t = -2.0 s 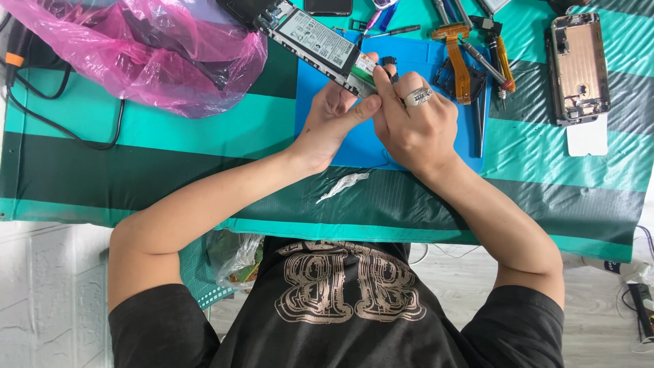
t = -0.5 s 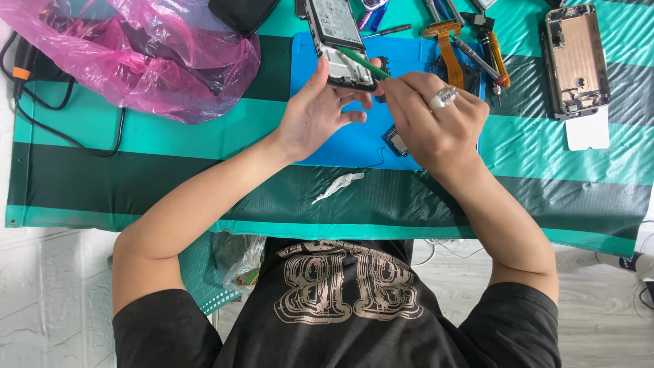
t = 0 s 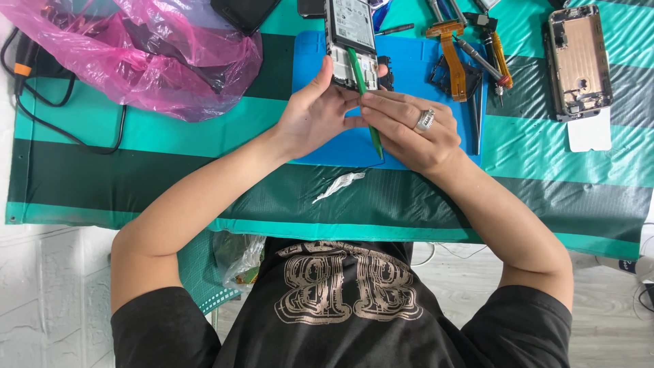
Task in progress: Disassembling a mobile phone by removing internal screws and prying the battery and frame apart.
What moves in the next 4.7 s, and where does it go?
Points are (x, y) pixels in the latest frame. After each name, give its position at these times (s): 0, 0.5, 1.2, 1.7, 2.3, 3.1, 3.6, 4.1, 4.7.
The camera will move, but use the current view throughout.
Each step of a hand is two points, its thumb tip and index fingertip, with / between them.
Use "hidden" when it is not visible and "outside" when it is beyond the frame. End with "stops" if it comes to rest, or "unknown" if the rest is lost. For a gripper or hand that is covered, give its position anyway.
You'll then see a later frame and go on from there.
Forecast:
opened phone frame with battery: (352, 36) (369, 43) (373, 57) (364, 59) (347, 58) (367, 65) (366, 59) (360, 54) (353, 50)
green plastic pry tool: (366, 102) (381, 103) (353, 114) (341, 105) (295, 79) (343, 123) (345, 117) (332, 101) (327, 90)
left hand: (329, 61)/(375, 55) (343, 73)/(362, 85) (354, 98)/(359, 101) (351, 77)/(352, 84) (328, 64)/(317, 65) (351, 111)/(346, 109) (350, 102)/(355, 104) (338, 67)/(343, 80) (349, 85)/(337, 71)
right hand: (364, 114)/(362, 111) (378, 90)/(372, 81) (371, 99)/(382, 112) (518, 13)/(521, 10) outside/(543, 26) (376, 111)/(384, 109) (380, 107)/(378, 108) (448, 62)/(459, 54) (506, 58)/(515, 51)

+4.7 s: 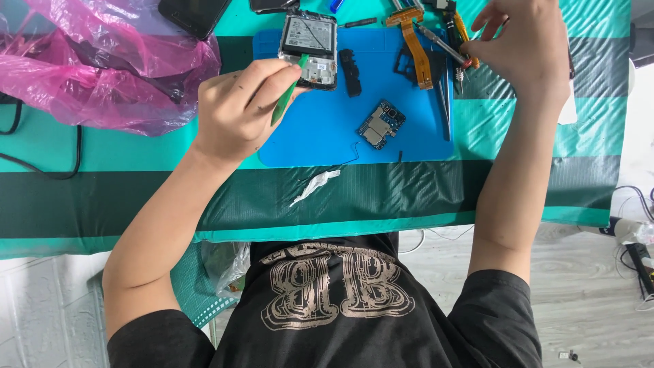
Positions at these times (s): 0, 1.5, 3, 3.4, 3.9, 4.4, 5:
opened phone frame with battery: (309, 49) (316, 55) (312, 46) (307, 48) (319, 56) stops
green plastic pry tool: (287, 92) (298, 100) (306, 107) (292, 102) (305, 114) (307, 119) (311, 121)
thin yellow craft knife: hidden (457, 36) (457, 36) (457, 36) (457, 36) (487, 0) (462, 35)
left hand: (308, 85)/(294, 72) (302, 83)/(304, 89) (305, 79)/(308, 83) (296, 75)/(302, 79) (308, 89)/(311, 91) (311, 93)/(314, 92) (312, 96)/(314, 96)
right hand: (468, 42)/(476, 34) (334, 109)/(352, 105) (332, 99)/(345, 85) (478, 16)/(480, 17) (474, 28)/(471, 26) (493, 14)/(492, 8) (448, 35)/(469, 27)

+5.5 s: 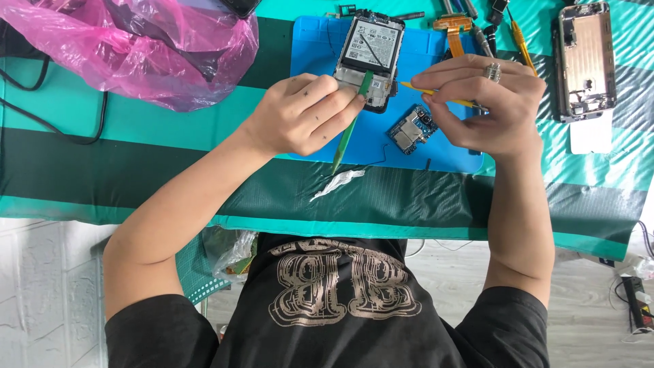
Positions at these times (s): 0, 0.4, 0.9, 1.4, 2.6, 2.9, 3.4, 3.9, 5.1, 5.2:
opened phone frame with battery: (369, 58) (368, 60) (367, 57) (369, 56) (374, 55) (369, 46) (370, 48) (364, 47) (369, 42) (371, 44)
green plastic pry tool: (352, 121) (348, 121) (347, 120) (346, 122) (340, 114) (346, 115) (349, 116) (349, 114) (345, 97) (347, 100)
thin yellow craft knife: (450, 97) (445, 102) (442, 98) (443, 94) (450, 89) (460, 95) (445, 100) (435, 102) (426, 93) (427, 95)
left hand: (350, 103)/(359, 96) (352, 100)/(355, 97) (351, 99)/(355, 97) (349, 102)/(353, 99) (346, 91)/(352, 90) (347, 91)/(353, 91) (350, 99)/(355, 94) (352, 95)/(354, 92) (347, 85)/(345, 90) (349, 89)/(345, 93)
right hand: (426, 88)/(434, 100) (422, 88)/(425, 100) (419, 88)/(424, 101) (422, 86)/(421, 94) (434, 81)/(432, 94) (433, 87)/(436, 99) (433, 87)/(423, 97) (421, 97)/(416, 107) (414, 86)/(390, 84) (414, 88)/(391, 88)

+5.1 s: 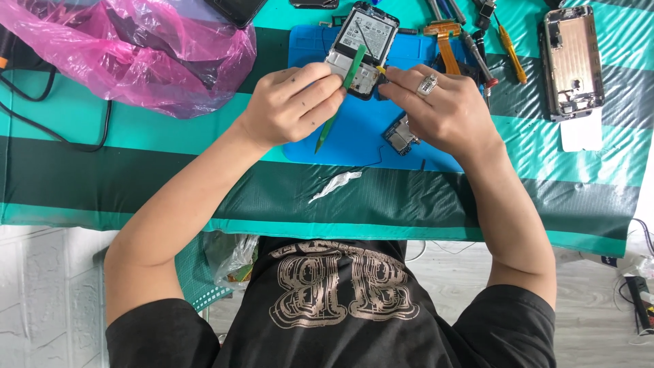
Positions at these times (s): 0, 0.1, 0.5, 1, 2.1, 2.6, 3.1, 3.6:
opened phone frame with battery: (362, 47) (363, 49) (363, 46) (365, 50) (370, 60) (370, 59) stops
green plastic pry tool: (340, 100) (342, 103) (332, 93) (334, 101) (326, 112) (330, 114) (320, 104) (316, 102)
thin yellow craft knife: (417, 94) (418, 97) (430, 87) (469, 69) (445, 72) (439, 76) stops
left hand: (341, 89)/(340, 93) (343, 92)/(340, 96) (335, 83)/(333, 87) (337, 77)/(335, 90) (329, 94)/(328, 99) (332, 88)/(330, 98) (326, 83)/(318, 96) (322, 83)/(332, 88)
right hand: (406, 88)/(383, 87) (406, 90)/(384, 91) (423, 81)/(404, 84) (445, 57)/(447, 58) (440, 64)/(434, 62) (355, 123)/(354, 112) (369, 111)/(370, 107) (373, 111)/(373, 106)

